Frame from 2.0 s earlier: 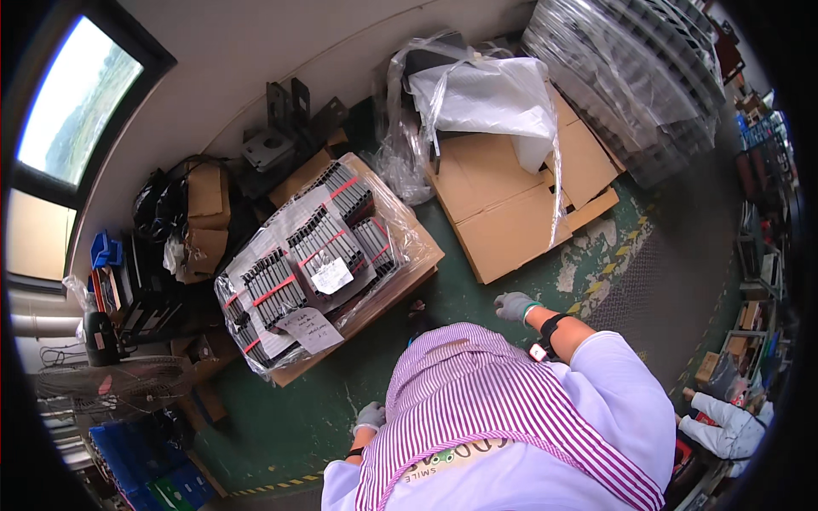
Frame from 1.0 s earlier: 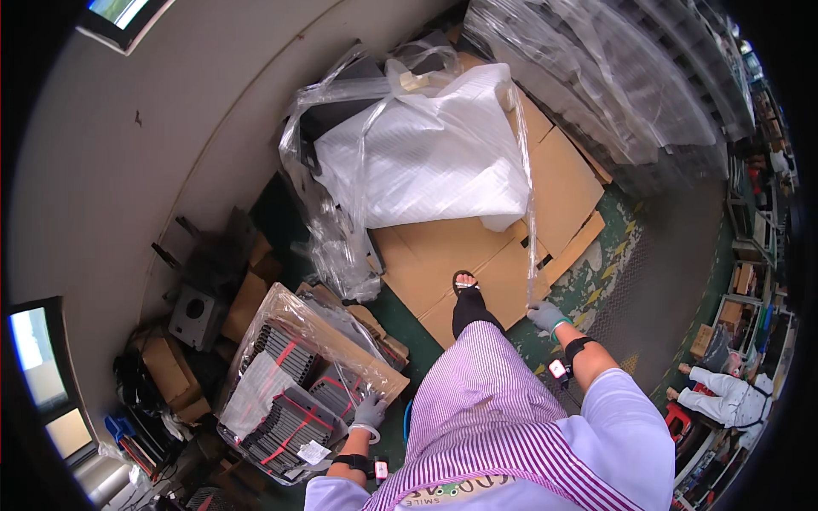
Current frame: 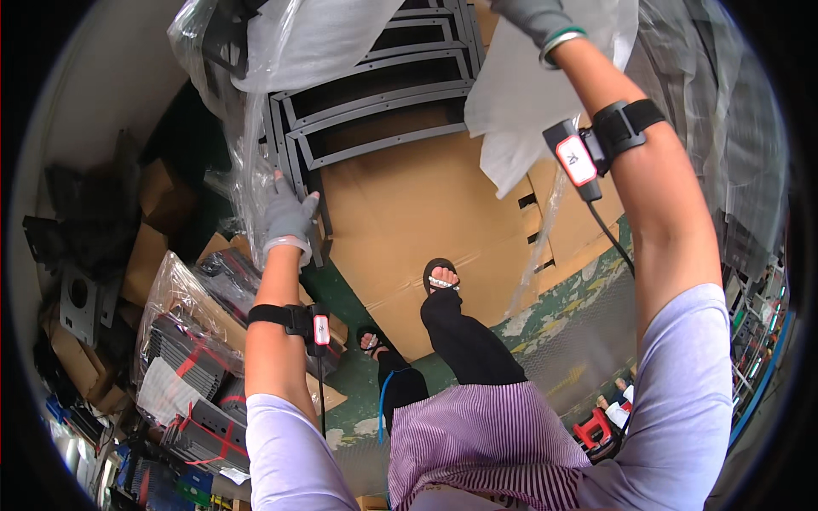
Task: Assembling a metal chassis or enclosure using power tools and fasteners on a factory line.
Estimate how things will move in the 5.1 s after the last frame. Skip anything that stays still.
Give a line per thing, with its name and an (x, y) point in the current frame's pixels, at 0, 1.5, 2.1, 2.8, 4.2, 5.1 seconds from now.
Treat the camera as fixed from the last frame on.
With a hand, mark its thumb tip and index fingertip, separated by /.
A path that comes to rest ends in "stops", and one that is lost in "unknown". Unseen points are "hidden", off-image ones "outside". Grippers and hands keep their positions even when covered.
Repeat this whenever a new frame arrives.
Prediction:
white foam wrapping sheet: (498, 51) (462, 35) stops
gray L-shaped metal chassis panel: (377, 36) (460, 331) outside (533, 509) (578, 479) (647, 435)
gray L-shaped metal chassis panel: (380, 61) (458, 356) outside outside (568, 479) (637, 435)
gray L-shaped metal chassis panel: (381, 102) (458, 372) outside outside (559, 479) (632, 434)
gray L-shaped metal chassis panel: (386, 138) (460, 400) outside outside (552, 483) (627, 435)
left hand: (307, 192)/(267, 167) (356, 411)/(335, 394) outside outside (554, 506)/(560, 501) (640, 445)/(648, 436)
right hand: outside (563, 322)/(588, 292) (561, 498)/(590, 481) (550, 495)/(571, 483) (570, 471)/(578, 468) (635, 435)/(640, 434)

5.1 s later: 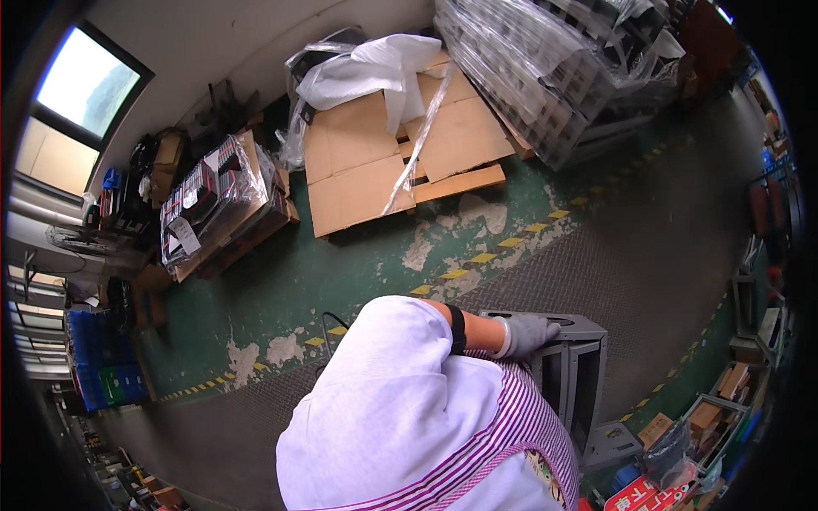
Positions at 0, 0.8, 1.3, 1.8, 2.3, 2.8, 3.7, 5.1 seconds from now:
gray L-shaped metal chassis panel: (588, 390) (699, 302) (728, 322) (757, 263) (768, 222) (777, 206) (784, 215) hidden
gray L-shaped metal chassis panel: (567, 393) (690, 310) (723, 313) (753, 261) (765, 222) (775, 205) (782, 209) hidden
gray L-shaped metal chassis panel: (552, 386) (685, 315) (720, 308) (751, 260) (764, 222) (774, 204) (781, 205) hidden
gray L-shaped metal chassis panel: (537, 377) (679, 321) (718, 302) (749, 259) (763, 222) (773, 204) (780, 201) hidden
left hand: (535, 346)/(550, 330) (679, 270)/(680, 258) (727, 258)/(726, 259) (751, 226)/(750, 219) (759, 192)/(759, 188) (770, 181)/(770, 177) (779, 189)/(781, 190) unknown
right hand: (589, 435)/(604, 443) (688, 363)/(695, 375) (712, 358)/(705, 379) (751, 305)/(751, 318) (768, 258)/(771, 269) (776, 235)/(779, 245) (781, 225)/(782, 233) unknown

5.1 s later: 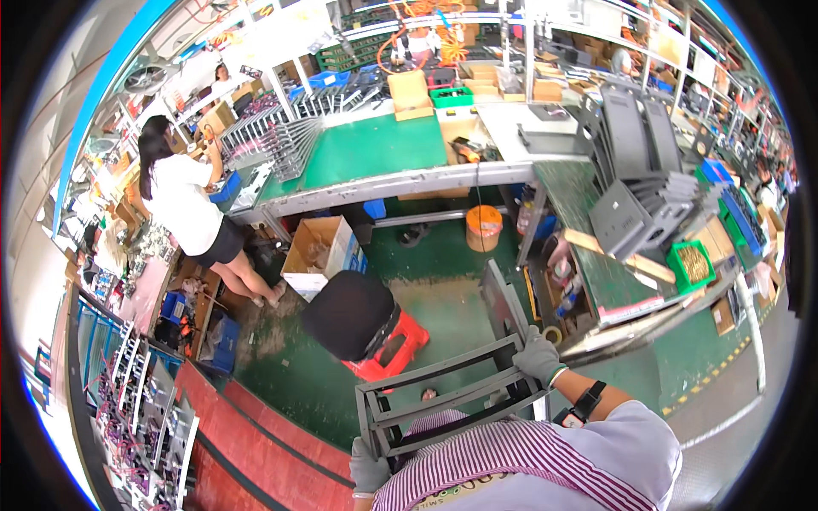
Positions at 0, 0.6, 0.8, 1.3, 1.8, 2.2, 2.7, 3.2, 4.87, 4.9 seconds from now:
gray L-shaped metal chassis panel: (441, 370) (387, 208) (372, 176) (356, 151) (360, 139) (342, 149) (312, 141) (336, 150) (321, 169) (321, 169)
gray L-shaped metal chassis panel: (447, 399) (392, 236) (380, 198) (367, 164) (375, 139) (386, 133) (398, 130) (395, 129) (363, 175) (362, 175)
gray L-shaped metal chassis panel: (452, 414) (388, 226) (381, 186) (374, 147) (380, 121) (389, 119) (398, 114) (398, 112) (397, 124) (395, 124)
gray L-shaped metal chassis panel: (460, 428) (390, 241) (386, 194) (382, 147) (391, 118) (397, 116) (406, 111) stops
left hand: (380, 457)/(365, 443) (328, 273)/(316, 257) (331, 227)/(319, 215) (349, 170)/(335, 170) (370, 151)/(353, 162) (323, 152)/(320, 154) (288, 116)/(291, 109) (334, 111)/(333, 112) (377, 188)/(377, 190) (375, 188)/(375, 190)
right hand: (520, 356)/(534, 339) (446, 187)/(459, 175) (424, 150)/(433, 142) (389, 119)/(390, 114) (360, 139)/(357, 135) (368, 137)/(368, 135) (387, 138)/(384, 135) (386, 138)/(385, 136) (392, 129)/(393, 120) (392, 129)/(392, 121)

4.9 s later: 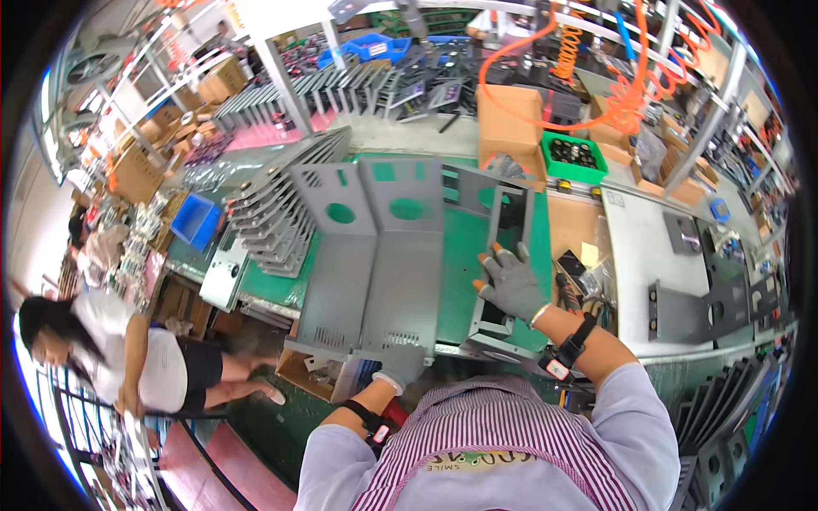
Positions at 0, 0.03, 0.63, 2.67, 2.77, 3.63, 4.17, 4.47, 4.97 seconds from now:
gray L-shaped metal chassis panel: (492, 262) (489, 259) (464, 226) (492, 270) (481, 275) (457, 286) stops
gray L-shaped metal chassis panel: (521, 262) (520, 258) (497, 241) (605, 291) (592, 284) (533, 288) (528, 279) (532, 281) (530, 289)
left hand: (424, 363)/(424, 357) (422, 361)/(419, 355) (472, 297)/(458, 273) (503, 359)/(506, 339) (482, 364)/(478, 348) (354, 335)/(329, 341) (337, 326)/(324, 336) (338, 321)/(326, 326) (330, 324)/(318, 325)
right hand: (482, 287)/(488, 256) (482, 287)/(487, 259) (491, 261)/(495, 246) (628, 340)/(627, 332) (617, 334)/(614, 326) (559, 317)/(565, 303) (501, 316)/(509, 297) (500, 323)/(510, 300) (493, 332)/(503, 310)

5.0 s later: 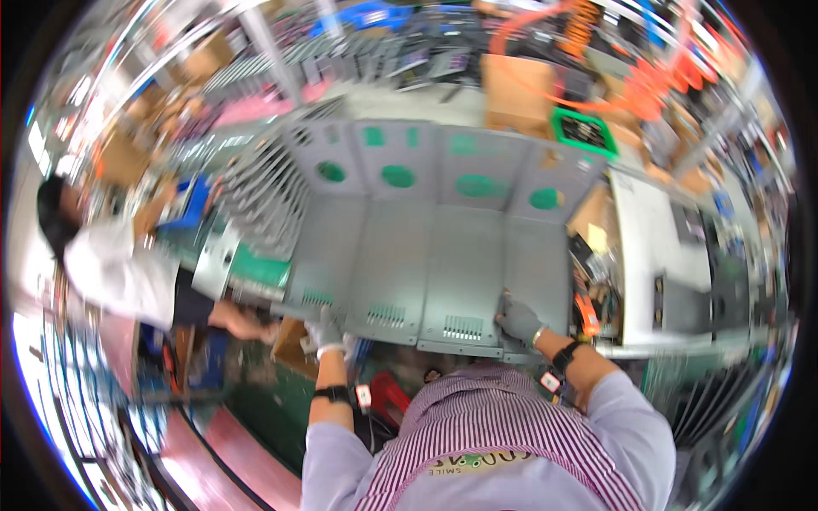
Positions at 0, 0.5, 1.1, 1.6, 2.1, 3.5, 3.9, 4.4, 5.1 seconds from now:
black wheel with brass hub: hidden hidden hidden hidden hidden (604, 206) (453, 245) (327, 269) (335, 264)
black wheel with brass hub: hidden hidden hidden hidden hidden (607, 212) (448, 256) (330, 271) (338, 287)
black wheel with brass hub: hidden hidden hidden hidden hidden (614, 217) (470, 265) (430, 269) (380, 273)
left hand: (327, 308)/(314, 309) (490, 353)/(477, 333) (512, 356)/(507, 348) (516, 365)/(504, 362) (519, 362)/(504, 359) (525, 347)/(516, 345) (534, 346)/(526, 340) (479, 340)/(471, 338) (466, 344)/(458, 345)
right hand: (499, 316)/(509, 293) (587, 233)/(582, 227) (575, 138)/(579, 125) (556, 139)/(561, 129) (559, 143)/(560, 133) (608, 214)/(591, 202) (458, 263)/(443, 254) (342, 271)/(327, 258) (488, 277)/(478, 266)

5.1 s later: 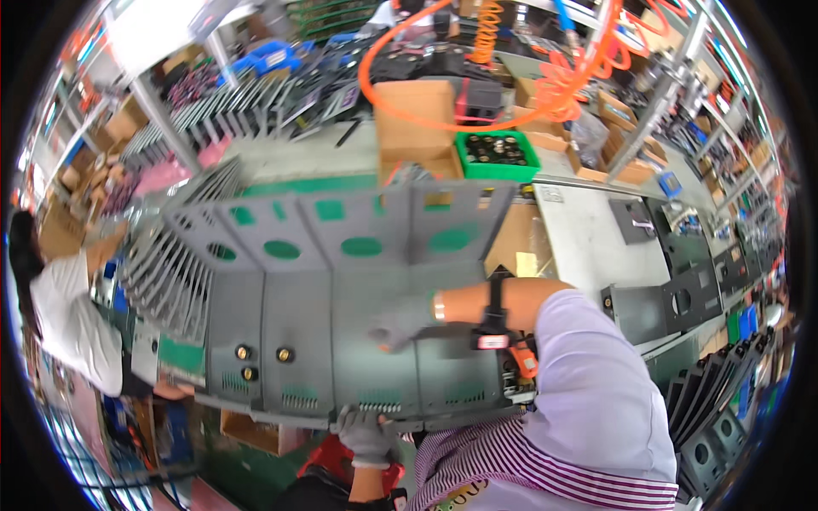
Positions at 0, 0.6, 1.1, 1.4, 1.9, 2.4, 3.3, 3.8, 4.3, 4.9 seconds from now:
black wheel with brass hub: hidden hidden hidden hidden hidden (416, 339) (303, 369) stops
black wheel with brass hub: hidden hidden hidden hidden hidden (420, 321) (346, 348) stops
black wheel with brass hub: hidden hidden hidden hidden hidden (433, 331) (364, 359) stops
left hand: (385, 418)/(377, 420) (367, 410)/(359, 413) (370, 413)/(366, 414) (371, 413)/(366, 412) (373, 408)/(367, 410) (377, 400)/(372, 403) (377, 405)/(372, 406) (371, 411)/(363, 413) (371, 415)/(364, 417) (368, 415)/(361, 421)
right hand: (391, 350)/(381, 336) (486, 155)/(494, 140) (472, 148)/(480, 133) (471, 146)/(480, 132) (505, 154)/(505, 142) (433, 342)/(416, 324) (387, 355)/(369, 337) (522, 175)/(521, 168) (493, 168)/(490, 154) (494, 168)/(480, 161)

